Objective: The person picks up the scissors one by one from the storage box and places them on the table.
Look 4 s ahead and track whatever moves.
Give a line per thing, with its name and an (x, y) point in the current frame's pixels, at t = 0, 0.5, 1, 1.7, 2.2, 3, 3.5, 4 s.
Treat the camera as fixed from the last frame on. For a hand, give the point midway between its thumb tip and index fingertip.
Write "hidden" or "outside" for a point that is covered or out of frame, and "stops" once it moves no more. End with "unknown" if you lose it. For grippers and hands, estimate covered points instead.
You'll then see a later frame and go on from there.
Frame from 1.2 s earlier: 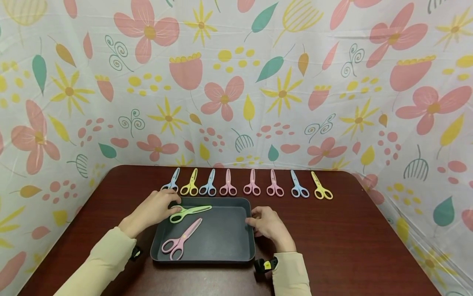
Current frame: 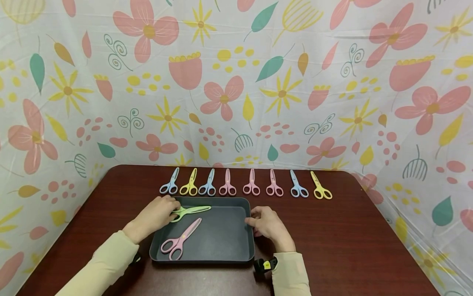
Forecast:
green scissors: (186, 212) (185, 213) (185, 215) (186, 216) (188, 206) (178, 194) (165, 189) (156, 188)
left hand: (185, 215) (184, 218) (181, 220) (180, 221) (183, 212) (175, 202) (163, 198) (155, 197)

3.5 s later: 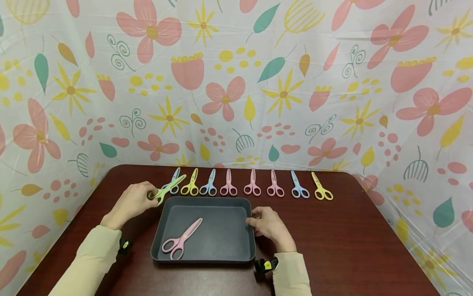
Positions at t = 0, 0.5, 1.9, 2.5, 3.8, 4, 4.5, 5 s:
green scissors: (166, 189) (157, 187) (152, 182) stops
left hand: (164, 198) (156, 197) (154, 192) (154, 191) (176, 212) (180, 220) (184, 243) (182, 252)

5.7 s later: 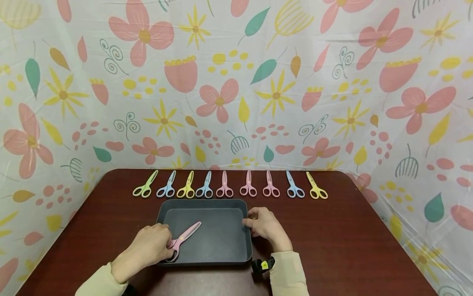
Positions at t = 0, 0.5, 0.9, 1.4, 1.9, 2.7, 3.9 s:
pink scissors: (180, 239) (181, 233) (174, 219) (156, 202) (138, 194) (122, 189) (127, 184)
left hand: (176, 252) (177, 244) (173, 230) (158, 214) (142, 206) (128, 198) (128, 193)

